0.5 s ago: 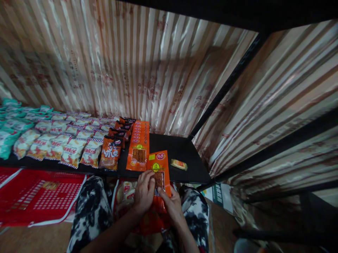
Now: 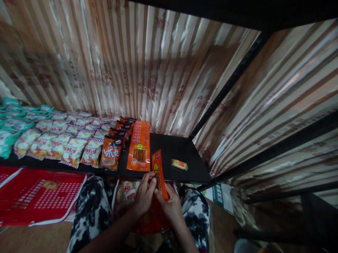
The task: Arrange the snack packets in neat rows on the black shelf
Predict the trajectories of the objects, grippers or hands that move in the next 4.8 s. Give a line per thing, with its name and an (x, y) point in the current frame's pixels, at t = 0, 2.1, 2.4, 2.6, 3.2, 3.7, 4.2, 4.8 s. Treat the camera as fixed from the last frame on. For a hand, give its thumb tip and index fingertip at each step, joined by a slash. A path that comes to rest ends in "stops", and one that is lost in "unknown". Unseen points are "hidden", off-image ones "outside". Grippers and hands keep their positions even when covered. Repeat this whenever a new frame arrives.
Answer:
orange snack stick packet: (160, 179) (151, 187) (149, 189) (149, 191) (143, 187) (140, 176) (139, 167) (139, 161)
left hand: (153, 178)/(155, 175) (147, 181)/(147, 182) (145, 182)/(146, 183) (144, 183)/(146, 184) (138, 176)/(143, 175) (134, 168)/(135, 166) (132, 162)/(131, 157) (132, 160)/(133, 155)
right hand: (157, 189)/(156, 178) (153, 193)/(150, 185) (161, 184)/(165, 177) (158, 183)/(158, 177) (151, 178)/(153, 171) (150, 169)/(153, 162) (148, 161)/(148, 156) (148, 156)/(148, 151)

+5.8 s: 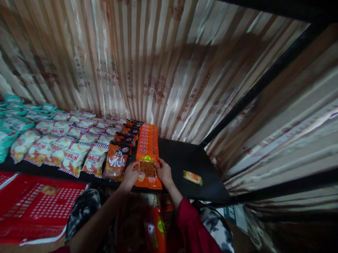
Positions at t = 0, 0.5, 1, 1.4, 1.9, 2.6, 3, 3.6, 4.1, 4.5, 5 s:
left hand: (141, 168)/(141, 163) (139, 168)/(141, 163) (139, 168)/(140, 163) (141, 170)/(141, 163) (152, 163)/(155, 155) stops

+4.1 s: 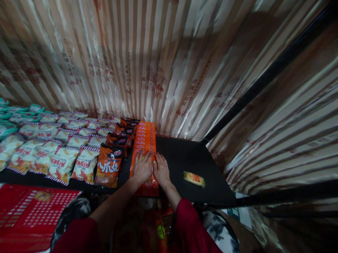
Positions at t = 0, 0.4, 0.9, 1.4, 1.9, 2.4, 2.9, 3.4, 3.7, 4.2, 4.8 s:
right hand: (156, 162)/(155, 154) (155, 160)/(154, 154) (155, 161)/(154, 154) (155, 161)/(154, 154) (155, 160)/(154, 153) (156, 160)/(156, 154) (156, 162)/(155, 154) (157, 156)/(157, 149) (158, 150)/(155, 146) stops

